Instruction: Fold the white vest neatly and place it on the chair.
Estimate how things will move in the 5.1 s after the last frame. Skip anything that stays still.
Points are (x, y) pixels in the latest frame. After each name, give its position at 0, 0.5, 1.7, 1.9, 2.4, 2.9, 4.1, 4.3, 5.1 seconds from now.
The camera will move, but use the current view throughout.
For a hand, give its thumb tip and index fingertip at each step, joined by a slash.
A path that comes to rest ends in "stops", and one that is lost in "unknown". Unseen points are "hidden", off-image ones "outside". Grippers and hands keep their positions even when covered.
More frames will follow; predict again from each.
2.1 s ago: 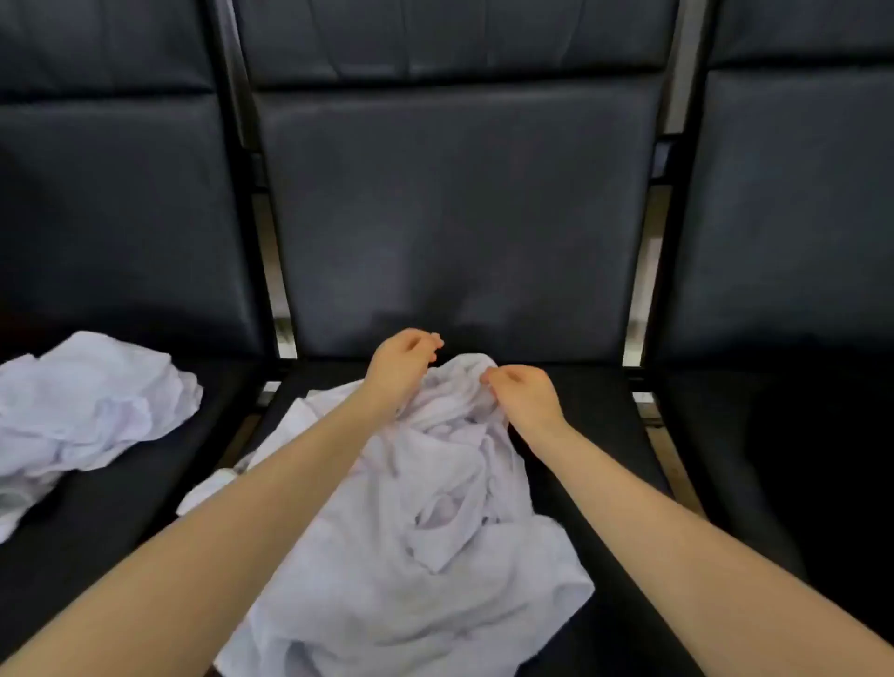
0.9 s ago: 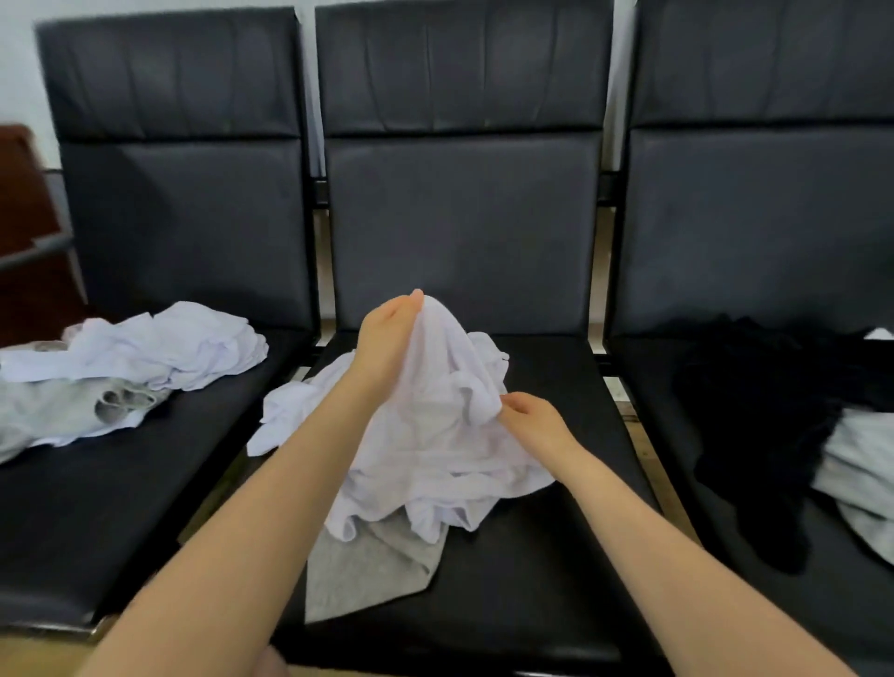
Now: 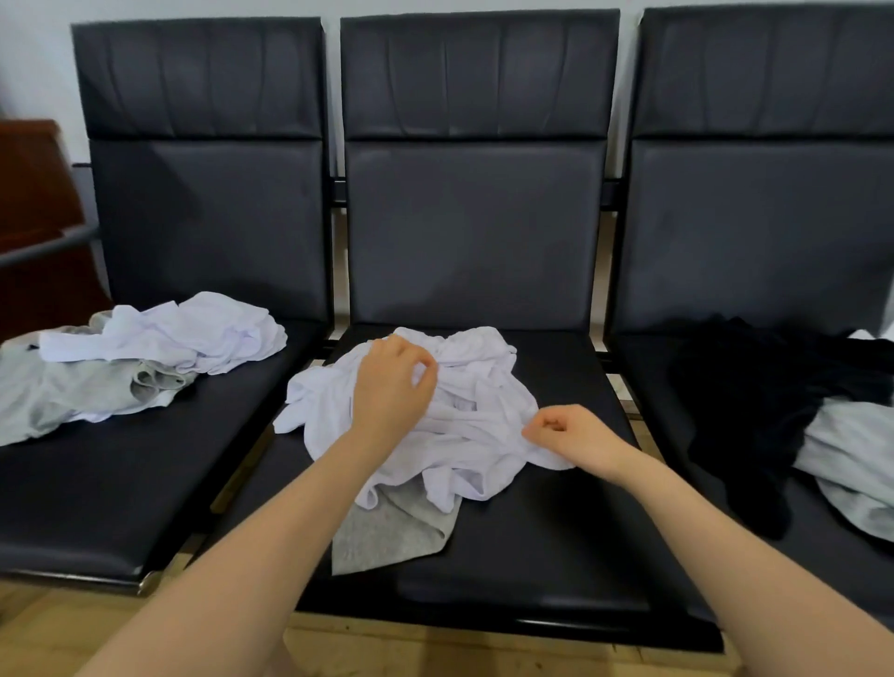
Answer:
white sleeveless vest: (447, 426) (468, 433) (460, 430) (458, 430) (457, 431) (459, 431) outside (464, 80) (483, 415)
left hand: (429, 363)/(430, 368) (507, 390)/(499, 407) (434, 381)/(443, 381) (420, 388)/(425, 385) (427, 396)/(428, 400) (436, 399)/(437, 416) unknown
right hand: (523, 431)/(539, 449) (557, 441)/(571, 455) (559, 427)/(554, 427) (547, 414)/(546, 391) (521, 408)/(538, 428) (506, 416)/(519, 437) unknown

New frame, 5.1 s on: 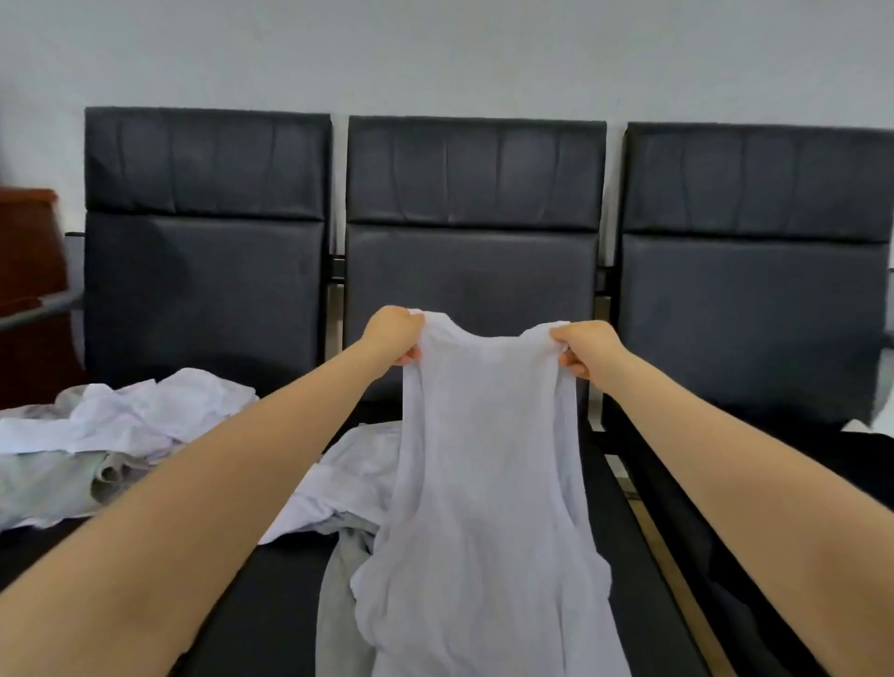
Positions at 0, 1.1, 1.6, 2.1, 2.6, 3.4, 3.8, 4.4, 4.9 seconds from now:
white sleeveless vest: (486, 523) (474, 552) (475, 551) (471, 539) (462, 544) (477, 542) (477, 553) (491, 569) (483, 588)
left hand: (412, 321)/(421, 331) (426, 504)/(404, 521) (379, 470)/(375, 467) (368, 482)/(357, 472) (391, 584)/(371, 607) (341, 501)/(353, 499) (398, 590)/(373, 617) (278, 478)/(282, 500) (348, 583)/(361, 589)
right hand: (555, 338)/(555, 340) (541, 540)/(555, 532) (576, 509)/(573, 504) (585, 515)/(593, 501) (545, 610)/(564, 617) unknown

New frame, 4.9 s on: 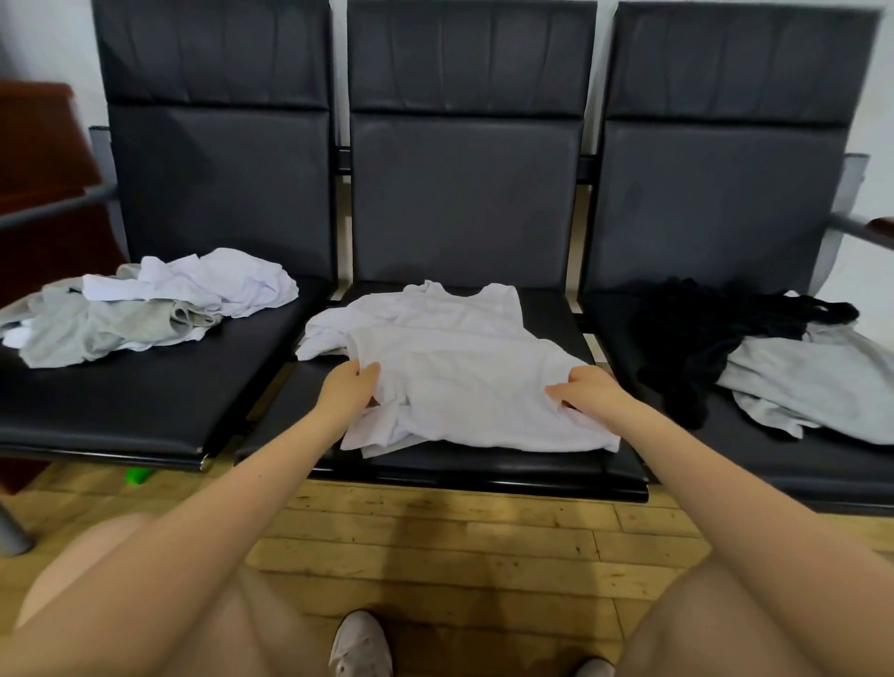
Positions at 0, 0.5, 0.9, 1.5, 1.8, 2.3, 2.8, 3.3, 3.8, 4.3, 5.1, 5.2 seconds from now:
white sleeveless vest: (468, 374) (457, 410) (460, 421) (466, 417) (460, 403) (462, 401) (461, 408) (460, 387) (464, 386) (461, 368) (460, 428) (460, 428)
left hand: (372, 364)/(382, 373) (308, 354)/(325, 356) (333, 406)/(314, 429) (383, 333)/(361, 321) (378, 316)/(375, 331) (344, 301)/(342, 300) (398, 273)/(390, 278) (437, 285)/(423, 298) (428, 271)/(432, 279) (437, 250)/(436, 249) (428, 349)/(422, 373) (432, 337)/(428, 359)
right hand: (548, 384)/(559, 395) (599, 365)/(586, 359) (585, 428)/(596, 422) (549, 341)/(560, 354) (543, 346)/(550, 353) (580, 323)/(574, 316) (553, 312)/(549, 310) (493, 292)/(497, 300) (514, 286)/(514, 292) (505, 267)/(508, 274) (487, 359)/(501, 385) (492, 350)/(509, 377)

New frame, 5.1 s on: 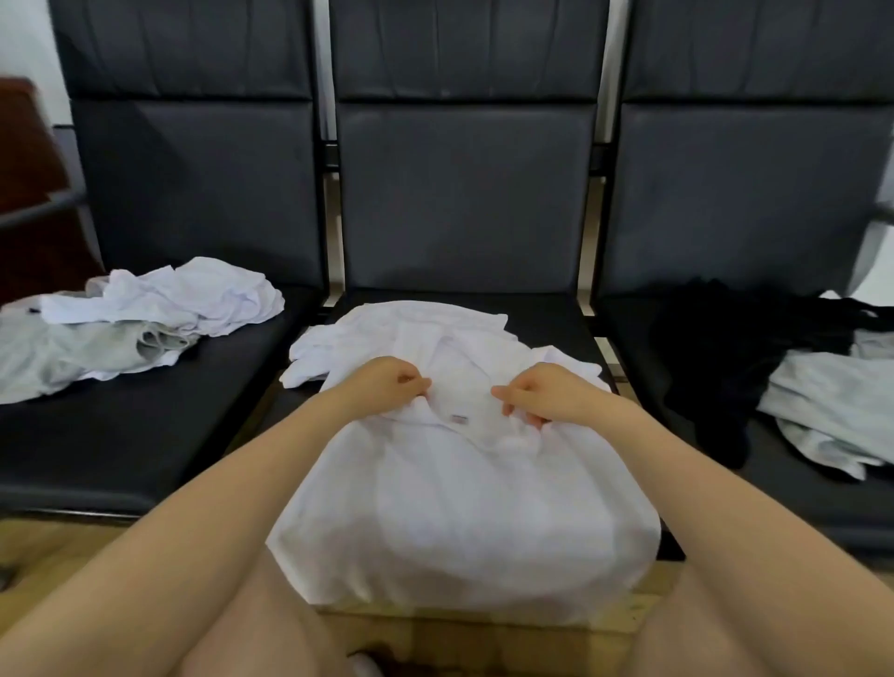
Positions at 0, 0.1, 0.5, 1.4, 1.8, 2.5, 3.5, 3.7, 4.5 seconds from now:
white sleeveless vest: (464, 468) (464, 468) (477, 457) (461, 400) (464, 408) (464, 408) (449, 382) (450, 373) (465, 364)
left hand: (425, 376)/(419, 402) (430, 362)/(425, 387) (426, 311)/(413, 298) (396, 239)/(388, 240) (419, 275)/(401, 270) (475, 399)/(477, 417) (486, 428)/(472, 433) (463, 427)/(459, 429) (360, 402)/(367, 418)
right hand: (493, 388)/(509, 417) (499, 376)/(519, 407) (527, 356)/(545, 338) (527, 253)/(533, 262) (506, 290)/(515, 291) (533, 412)/(533, 430) (519, 472)/(535, 472) (547, 423)/(548, 439) (601, 392)/(586, 407)

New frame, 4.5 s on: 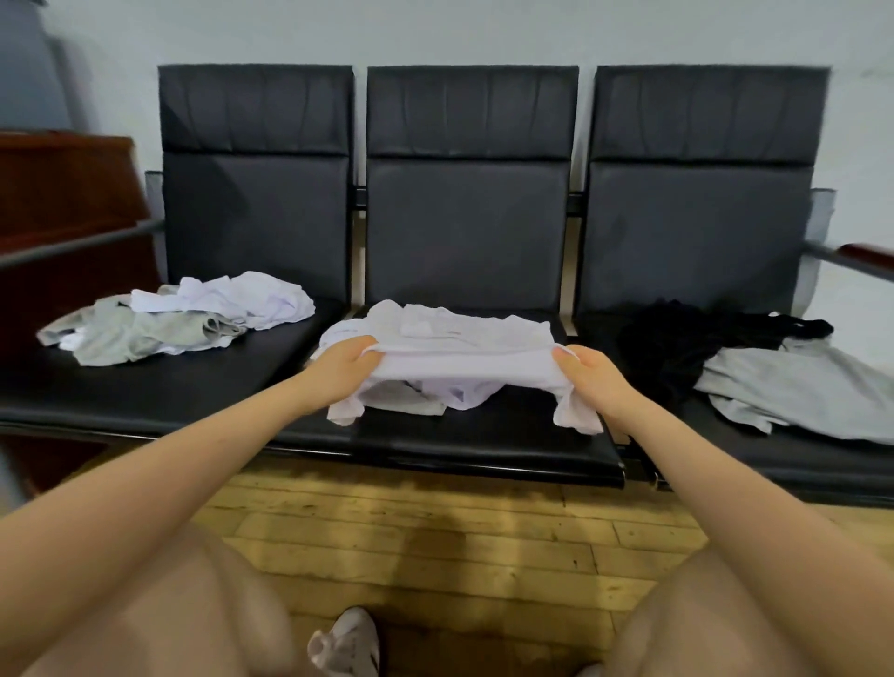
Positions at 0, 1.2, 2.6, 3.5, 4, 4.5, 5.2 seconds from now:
white sleeveless vest: (461, 356) (467, 371) (470, 380) (471, 358) (468, 357) (480, 369) (460, 363)
left hand: (379, 348)/(382, 364) (398, 275)/(398, 288) (401, 299)/(389, 297) (383, 339)/(374, 348) (353, 343)/(356, 339) (416, 321)/(419, 325) (424, 316)/(427, 336)
right hand: (554, 348)/(546, 365) (555, 317)/(552, 323) (557, 325)/(576, 324) (558, 346)/(561, 348) (572, 356)/(573, 362) (536, 345)/(559, 348) (466, 296)/(458, 306)

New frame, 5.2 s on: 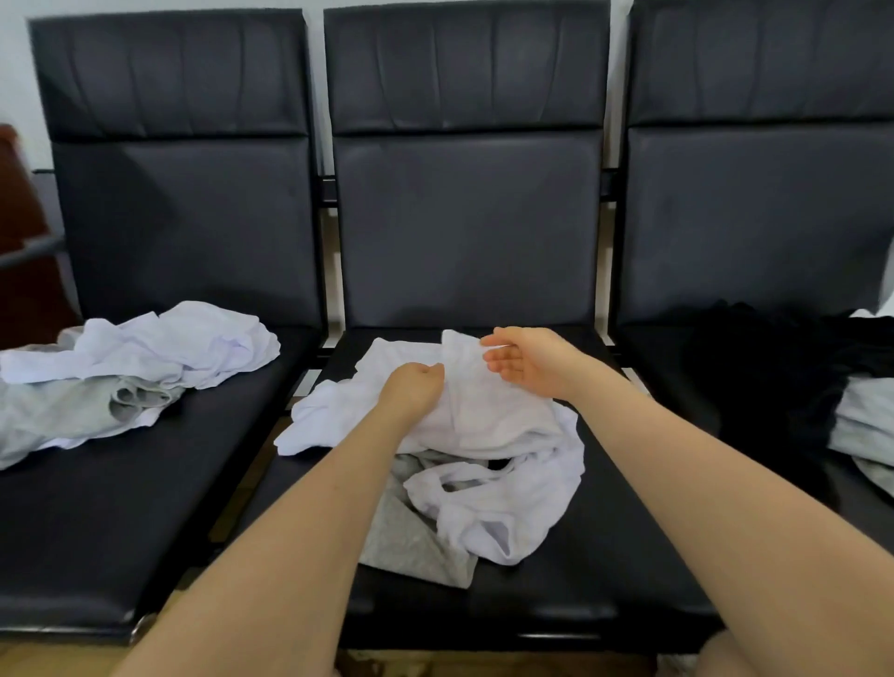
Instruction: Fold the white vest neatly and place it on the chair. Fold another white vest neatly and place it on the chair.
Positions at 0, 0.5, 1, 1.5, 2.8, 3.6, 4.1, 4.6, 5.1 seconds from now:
white sleeveless vest: (475, 398) (491, 398) (474, 395) (435, 396) (435, 359) (408, 359) (409, 310) (405, 326) (404, 334)
left hand: (433, 363)/(439, 388) (472, 386)/(456, 394) (441, 380)/(449, 382) (369, 371)/(380, 373) (360, 345)/(409, 407) (372, 324)/(380, 330) (360, 288)/(344, 281) (371, 321)/(351, 335) (433, 355)/(434, 359)
right hand: (494, 333)/(482, 346) (529, 387)/(542, 397) (501, 382)/(521, 389) (504, 335)/(506, 345) (443, 318)/(440, 326) (458, 393)/(463, 401) (469, 299)/(471, 289) (453, 338)/(460, 342) (480, 386)/(482, 395)

